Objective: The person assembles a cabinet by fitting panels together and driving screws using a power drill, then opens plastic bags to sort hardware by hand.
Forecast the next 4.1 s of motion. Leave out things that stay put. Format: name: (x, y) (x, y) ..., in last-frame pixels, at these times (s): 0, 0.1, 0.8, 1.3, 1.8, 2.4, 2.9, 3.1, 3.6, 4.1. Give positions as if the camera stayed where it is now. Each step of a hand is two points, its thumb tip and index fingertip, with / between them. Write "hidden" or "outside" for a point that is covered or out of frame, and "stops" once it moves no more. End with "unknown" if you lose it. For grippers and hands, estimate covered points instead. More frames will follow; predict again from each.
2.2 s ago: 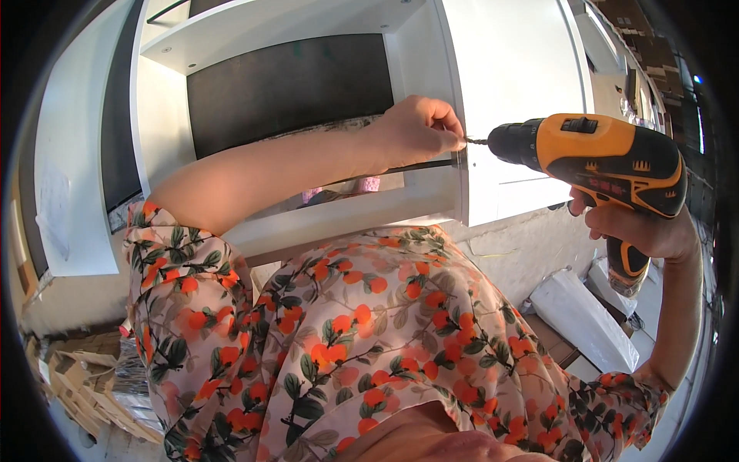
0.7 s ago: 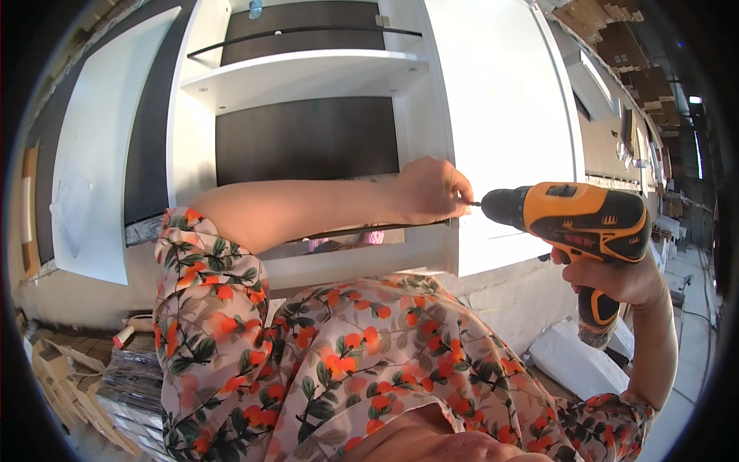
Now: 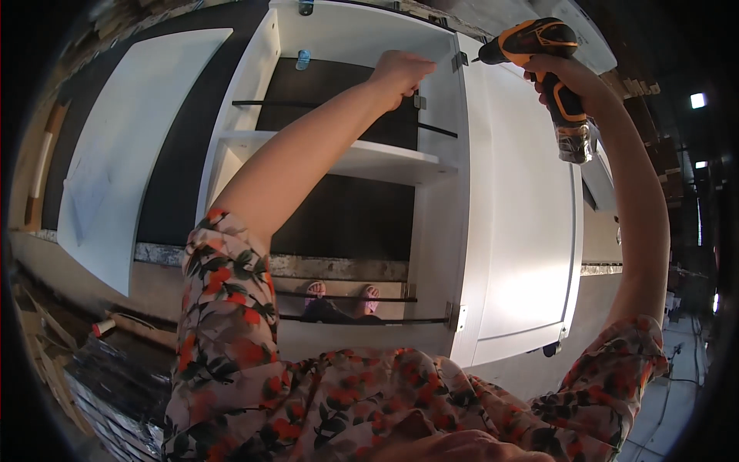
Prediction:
orange and black cordless drill: (545, 58) (561, 45) (575, 28) (565, 28) (531, 33) (533, 34) (550, 51) (549, 48) (540, 36) (534, 35)
left hand: (436, 69)/(432, 72) (456, 53)/(453, 52) (473, 42)/(476, 40) (476, 54)/(475, 49) (462, 78)/(463, 74) (462, 80)/(461, 73) (466, 81)/(462, 75) (464, 79)/(459, 71) (423, 44)/(432, 54) (459, 69)/(452, 68)
right hand: (526, 65)/(529, 72) (540, 51)/(541, 58) (554, 37)/(557, 49) (541, 25)/(545, 37) (508, 44)/(509, 53) (524, 43)/(525, 52) (535, 52)/(535, 61) (524, 37)/(526, 46) (526, 44)/(527, 53) (512, 36)/(521, 50)

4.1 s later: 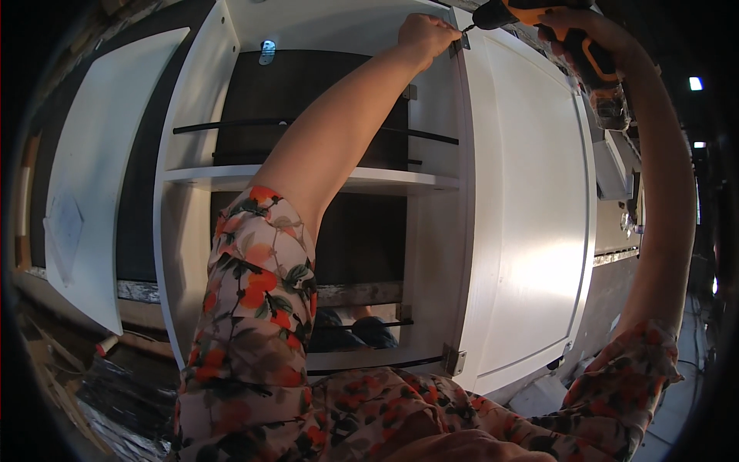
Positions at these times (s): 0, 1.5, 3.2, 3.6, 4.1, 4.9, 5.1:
orange and black cordless drill: (566, 21) (566, 20) (582, 34) (656, 117) (604, 354) (566, 254) (549, 206)
left hand: (460, 36)/(452, 35) (457, 42)/(458, 45) (470, 48)/(467, 51) (476, 26)/(474, 31) (430, 108)/(433, 127) (353, 256)/(379, 278) (373, 266)/(400, 288)
right hand: (540, 18)/(544, 32) (542, 26)/(539, 33) (557, 34)/(554, 37) (639, 146)/(630, 139) (599, 354)/(598, 345) (550, 255)/(549, 252) (537, 214)/(543, 209)

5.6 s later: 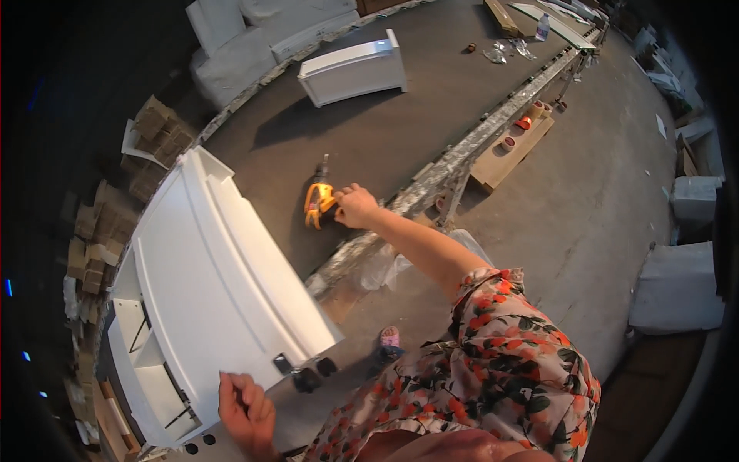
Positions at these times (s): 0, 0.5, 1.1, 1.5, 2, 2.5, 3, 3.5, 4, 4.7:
clear plastic bag of screws: (494, 54) (494, 54) (494, 54) (494, 54) (490, 57) (489, 59) (498, 62) (509, 56) (513, 57) (512, 61)
handful of small metal screws: hidden hidden hidden hidden (544, 72) (518, 66) hidden hidden hidden hidden
left hand: (217, 374)/(236, 384) (515, 178)/(525, 190) (597, 132)/(596, 117) (526, 76)/(520, 78) (486, 65)/(479, 65) (494, 72)/(475, 56) (503, 71)/(491, 62) (508, 56)/(499, 53) (510, 53)/(509, 55) (513, 64)/(513, 68)
right hand: (341, 217)/(342, 200) (540, 181)/(530, 181) (574, 133)/(562, 131) (565, 103)/(561, 107) (539, 64)/(534, 69) (513, 55)/(508, 61) (508, 62)/(505, 64) (516, 52)/(514, 52) (519, 51)/(518, 56) (517, 59)/(517, 63)

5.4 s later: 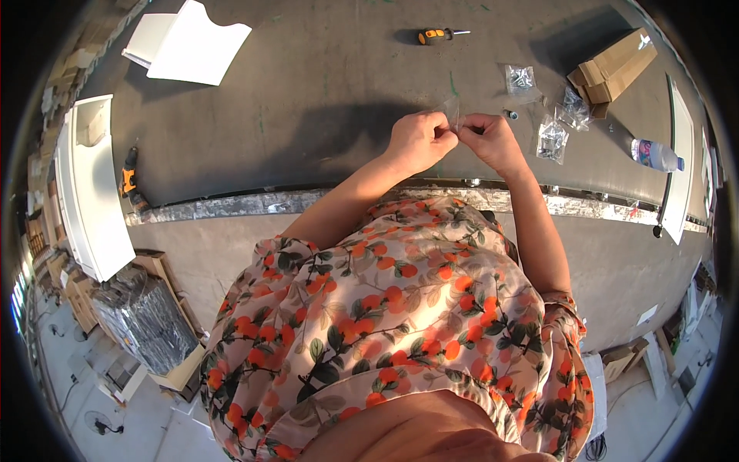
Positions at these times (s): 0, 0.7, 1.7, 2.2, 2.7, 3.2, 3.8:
clear plastic bag of screws: (453, 119) (462, 116) (465, 118) stops
left hand: (450, 135)/(441, 132) (474, 142)/(464, 69) (476, 143)/(458, 78) (489, 156)/(466, 81) (487, 151)/(466, 80) (488, 144)/(462, 76) (486, 149)/(472, 78)
right hand: (459, 130)/(456, 129) (475, 119)/(475, 121) (510, 92)/(493, 90) (518, 104)/(500, 99) (519, 111)/(503, 104) (521, 106)/(500, 95) (470, 104)/(463, 84)

